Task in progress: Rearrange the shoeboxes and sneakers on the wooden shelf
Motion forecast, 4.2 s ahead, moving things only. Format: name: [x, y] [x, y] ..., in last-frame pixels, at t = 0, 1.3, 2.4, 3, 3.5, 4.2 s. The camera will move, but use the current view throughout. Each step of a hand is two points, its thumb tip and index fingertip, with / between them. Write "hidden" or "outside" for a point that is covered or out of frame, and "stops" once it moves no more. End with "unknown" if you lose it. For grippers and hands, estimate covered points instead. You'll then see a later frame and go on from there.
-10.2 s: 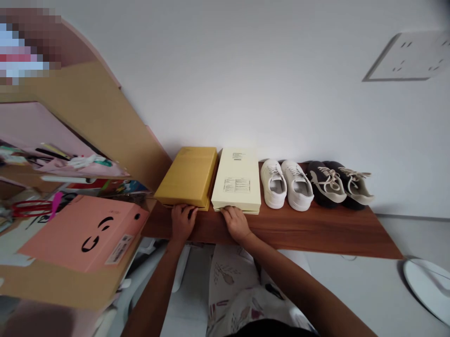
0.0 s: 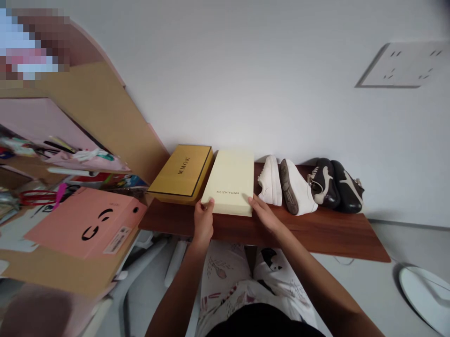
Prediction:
white sneaker: [297, 188] [296, 187] [288, 179] [290, 180] [289, 184] [289, 184]
black sneaker with cream laces: [324, 183] [324, 183] [324, 183] [324, 183] [324, 178] [315, 178]
black sneaker with cream laces: [348, 187] [348, 187] [348, 187] [348, 187] [350, 184] [341, 177]
left hand: [211, 199]/[209, 200] [273, 198]/[260, 188] [273, 200]/[275, 194] [297, 198]/[298, 185] [333, 204]/[321, 194] [330, 200]/[328, 195]
right hand: [250, 200]/[244, 191] [303, 211]/[309, 204] [289, 204]/[289, 197] [305, 197]/[305, 190] [350, 200]/[354, 200] [339, 199]/[339, 196]

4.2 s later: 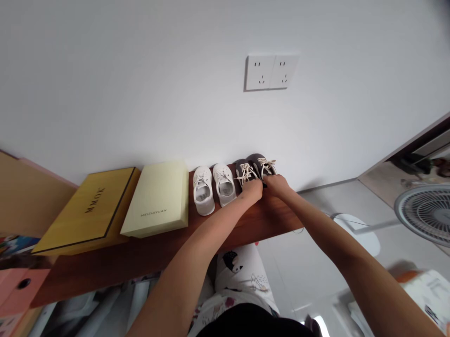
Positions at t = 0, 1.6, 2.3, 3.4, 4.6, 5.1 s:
yellow MMOK shoebox: [91, 210] [82, 211] [97, 211] stops
black sneaker with cream laces: [245, 174] [247, 178] [247, 178] [247, 178] hidden [254, 177]
left hand: [258, 191]/[258, 187] [58, 238]/[43, 242] [118, 249]/[117, 250] [206, 198]/[202, 198] unknown
right hand: [264, 188]/[265, 185] [152, 222]/[165, 218] [153, 243]/[151, 243] [227, 196]/[238, 190] [267, 181]/[272, 177] unknown

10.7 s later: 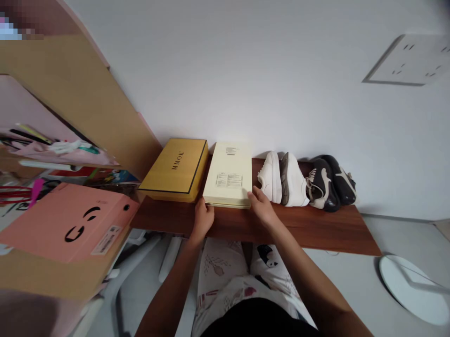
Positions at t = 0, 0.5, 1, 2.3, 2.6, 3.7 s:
left hand: [211, 207]/[211, 198] [209, 206]/[198, 195] [227, 205]/[211, 190] [210, 202]/[206, 199] [210, 197]/[206, 194] [277, 192]/[266, 188]
right hand: [248, 191]/[248, 186] [251, 201]/[255, 188] unknown

